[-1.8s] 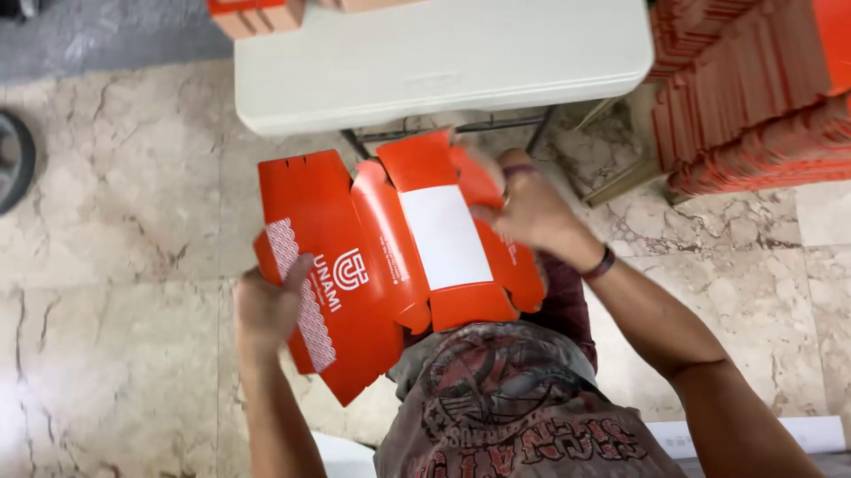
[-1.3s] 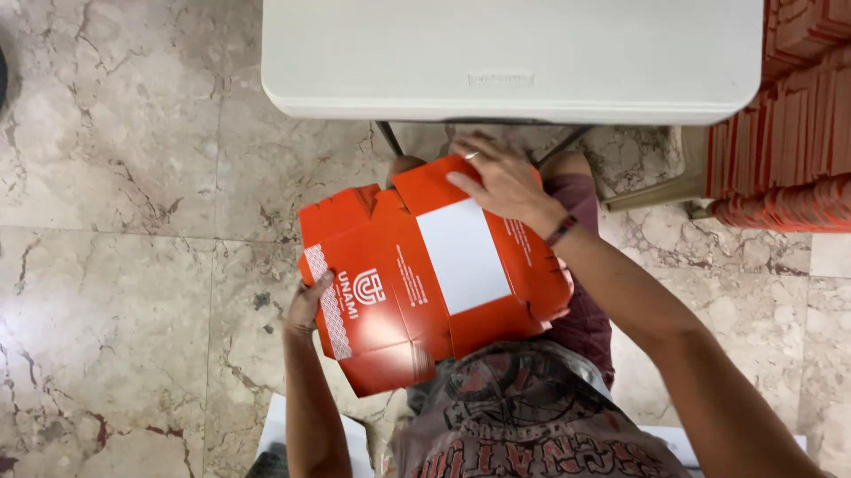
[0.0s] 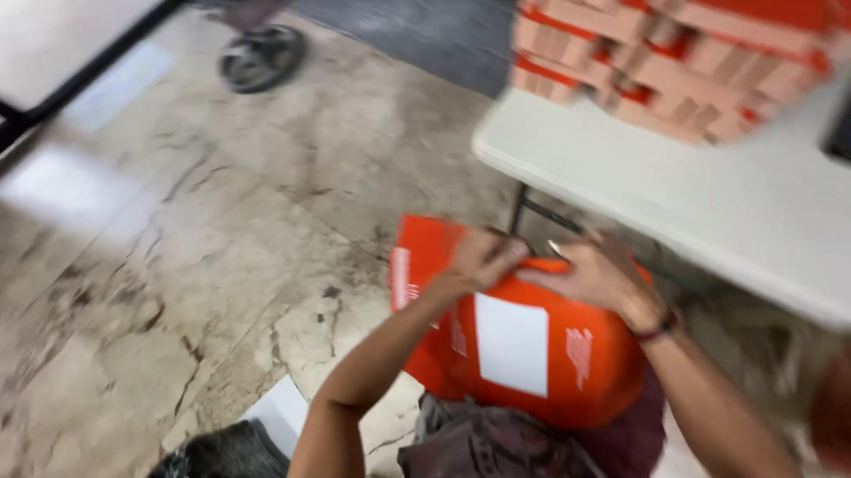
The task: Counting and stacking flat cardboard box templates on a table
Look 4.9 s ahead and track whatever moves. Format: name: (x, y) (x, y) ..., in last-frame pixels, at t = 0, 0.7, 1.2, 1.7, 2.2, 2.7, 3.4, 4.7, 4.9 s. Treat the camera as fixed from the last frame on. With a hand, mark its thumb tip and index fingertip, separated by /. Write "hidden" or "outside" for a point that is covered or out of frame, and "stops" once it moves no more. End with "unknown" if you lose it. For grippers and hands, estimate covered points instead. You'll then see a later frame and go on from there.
bundle of flat orange box templates: (503, 325) (534, 308) (544, 321) (535, 327) (543, 325) (529, 314) stops
left hand: (524, 246)/(508, 267) (510, 240)/(484, 273) (492, 243)/(482, 283) (487, 245)/(476, 282) (489, 246)/(475, 282) (494, 238)/(474, 272) (490, 239)/(472, 275) (491, 241)/(473, 275) (497, 242)/(478, 277)
right hand: (527, 277)/(573, 273) (633, 302)/(628, 261) (637, 388)/(621, 368) (626, 375)/(614, 367) (638, 362)/(623, 353) (622, 376)/(613, 322) (622, 363)/(612, 320) (615, 353)/(613, 312) (626, 319)/(612, 303)

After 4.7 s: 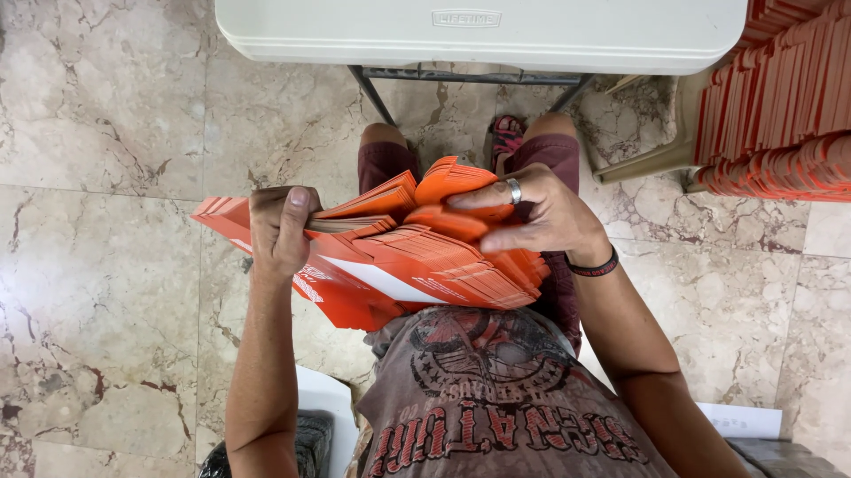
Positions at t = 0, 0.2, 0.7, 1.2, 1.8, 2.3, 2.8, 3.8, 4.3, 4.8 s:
left hand: (295, 189)/(307, 233) (301, 187)/(313, 232) (302, 188)/(294, 230) (304, 186)/(294, 230) (307, 184)/(294, 228) (307, 185)/(293, 227) (308, 187)/(294, 226) (315, 185)/(300, 228) (314, 186)/(305, 229) (324, 184)/(306, 228)
right hand: (478, 249)/(457, 207) (474, 206)/(448, 201) (476, 267)/(449, 202) (476, 256)/(449, 199) (484, 271)/(446, 195) (473, 263)/(448, 198) (475, 254)/(448, 196) (470, 257)/(446, 196) (472, 253)/(450, 198) (480, 213)/(445, 197)

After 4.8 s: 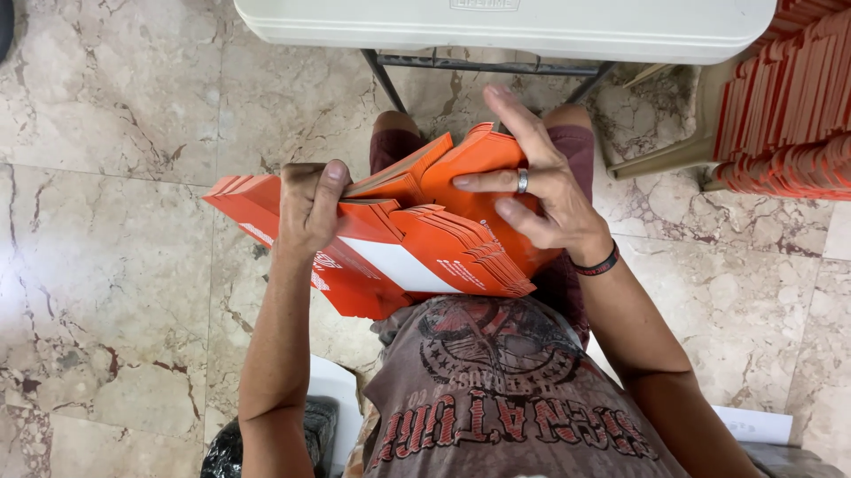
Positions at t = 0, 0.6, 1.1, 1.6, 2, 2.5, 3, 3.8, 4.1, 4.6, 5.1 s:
bundle of flat orange box templates: (388, 230) (390, 236) (391, 235) (389, 234) (388, 234) (391, 233) (390, 233) (393, 234) (389, 236) (424, 209) (435, 194)
left hand: (338, 164)/(318, 208) (332, 172)/(315, 214) (334, 172)/(320, 214) (335, 169)/(315, 211) (334, 169)/(318, 212) (336, 169)/(322, 212) (334, 170)/(322, 213) (338, 170)/(327, 213) (338, 170)/(325, 215) (480, 74)/(457, 114) (291, 127)/(305, 148)
right hand: (494, 197)/(459, 180) (479, 247)/(461, 190) (484, 242)/(463, 191) (471, 191)/(457, 186) (468, 254)/(459, 190) (473, 249)/(460, 189) (471, 237)/(461, 194) (465, 262)/(453, 205) (463, 231)/(457, 206) (505, 169)/(555, 102) (555, 134)/(577, 149)

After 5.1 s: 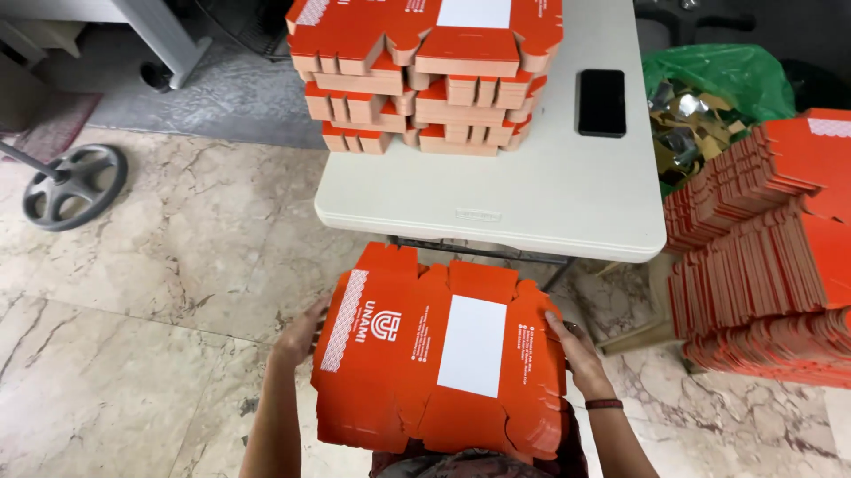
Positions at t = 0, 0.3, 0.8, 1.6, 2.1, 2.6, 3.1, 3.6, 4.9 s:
bundle of flat orange box templates: (439, 348) (451, 347) (409, 352) (493, 95) (496, 102) (499, 107) outside outside outside
left hand: (331, 285)/(334, 303) (367, 337)/(365, 317) (307, 383)/(303, 375) (380, 106)/(353, 57) (366, 126)/(340, 86) (363, 142)/(343, 105) outside outside (307, 70)/(259, 66)
right hand: (535, 305)/(557, 320) (534, 321)/(530, 322) (511, 316)/(512, 326) (645, 102)/(678, 77) (619, 140)/(673, 109) (651, 139)/(652, 116) outside outside (530, 70)/(559, 74)

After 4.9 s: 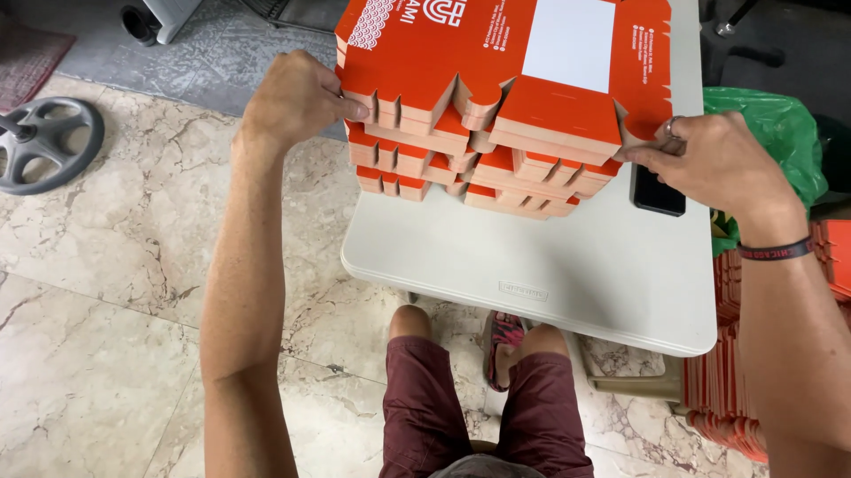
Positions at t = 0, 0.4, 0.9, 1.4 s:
left hand: (364, 116)/(313, 115) (360, 112)/(351, 115) (358, 109)/(338, 113) (358, 107)/(352, 91)
right hand: (625, 158)/(656, 166) (628, 156)/(637, 163) (618, 154)/(646, 164) (618, 151)/(641, 169)

